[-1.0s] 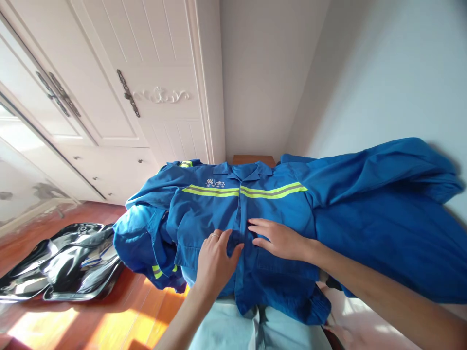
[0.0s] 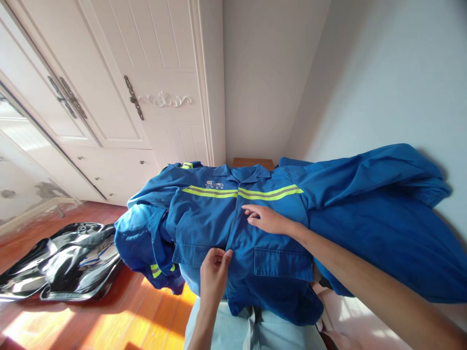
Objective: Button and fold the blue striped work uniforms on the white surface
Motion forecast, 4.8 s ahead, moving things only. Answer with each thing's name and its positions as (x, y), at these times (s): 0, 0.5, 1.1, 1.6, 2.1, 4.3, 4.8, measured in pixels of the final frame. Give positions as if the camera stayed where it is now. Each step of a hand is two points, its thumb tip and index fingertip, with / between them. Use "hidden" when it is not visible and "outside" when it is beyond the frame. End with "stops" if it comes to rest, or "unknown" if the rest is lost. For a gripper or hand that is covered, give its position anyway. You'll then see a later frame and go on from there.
left hand: (232, 250)/(226, 259) (217, 266)/(217, 275) (190, 286)/(191, 280) (173, 306)/(175, 300) (151, 330)/(160, 331) (184, 299)/(184, 284) (175, 315)/(175, 305)
right hand: (250, 219)/(239, 207) (243, 207)/(236, 200) (316, 308)/(333, 327) (299, 307)/(294, 291) (329, 326)/(322, 316) unknown

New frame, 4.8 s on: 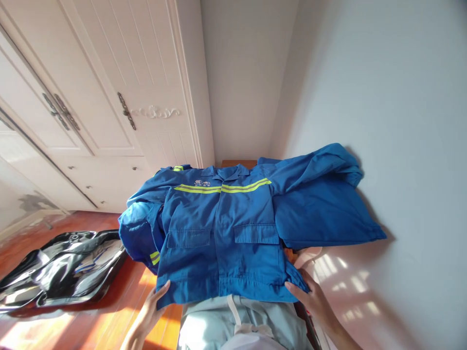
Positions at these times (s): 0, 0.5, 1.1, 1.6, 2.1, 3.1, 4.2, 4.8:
left hand: (174, 281)/(173, 277) (184, 271)/(173, 265) (275, 240)/(283, 238) (269, 228)/(268, 223) (269, 207)/(263, 200) (262, 192)/(259, 192) (241, 174)/(239, 171) (234, 175)/(229, 172)
right hand: (288, 282)/(285, 273) (286, 286)/(290, 273) (288, 296)/(291, 283) (296, 313)/(293, 300) (271, 259)/(276, 267) (264, 217)/(264, 214) (300, 172)/(302, 176) unknown

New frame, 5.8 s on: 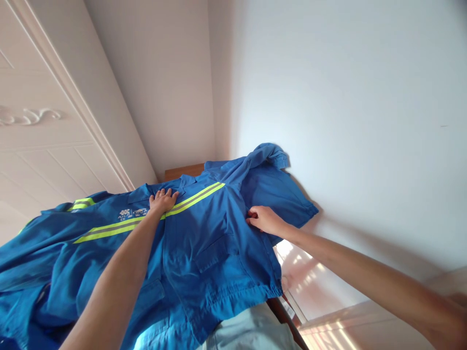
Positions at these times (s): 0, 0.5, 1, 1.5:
right hand: (247, 222)/(248, 221) (265, 209)/(266, 213) (272, 271)/(281, 267) (295, 275)/(290, 280)

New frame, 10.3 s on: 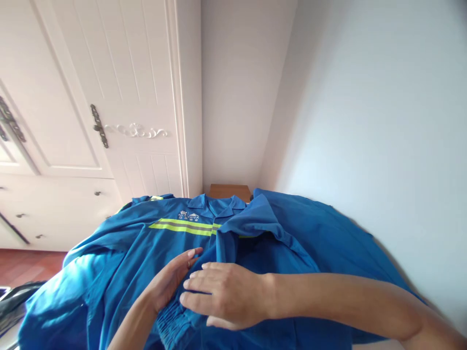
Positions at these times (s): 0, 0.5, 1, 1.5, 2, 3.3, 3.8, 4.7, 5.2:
blue work jacket with yellow reflective stripes: (206, 267) (208, 270) (216, 268) (226, 265) (222, 266) (209, 275) (205, 275) (207, 274) (218, 266)
left hand: (192, 248)/(205, 250) (205, 255)/(209, 246) (247, 207)/(244, 214) (266, 200)/(260, 202) (261, 193)/(258, 202) (186, 302)/(179, 301) unknown
right hand: (203, 323)/(186, 309) (282, 229)/(268, 220) (308, 232)/(293, 226) (295, 231)/(290, 218) (296, 233)/(294, 220) (244, 213)/(247, 206) (254, 203)/(257, 199) (271, 211)/(270, 210) (293, 218)/(287, 211)

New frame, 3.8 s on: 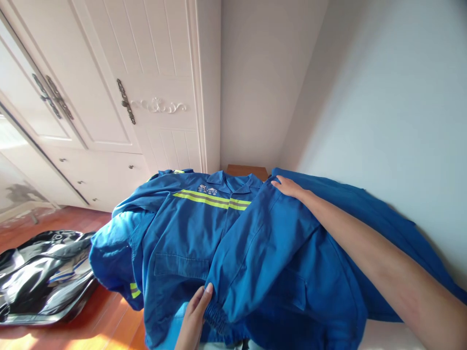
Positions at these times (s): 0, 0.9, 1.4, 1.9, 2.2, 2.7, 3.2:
blue work jacket with yellow reflective stripes: (221, 241) (223, 239) (233, 233) (237, 228) (237, 228) (234, 232) (238, 230)
right hand: (272, 181)/(275, 177) (291, 188)/(289, 188) (315, 196)/(309, 190) (321, 207)/(322, 211) (334, 214)/(326, 198) (330, 213)/(322, 207) (300, 209)/(291, 195)

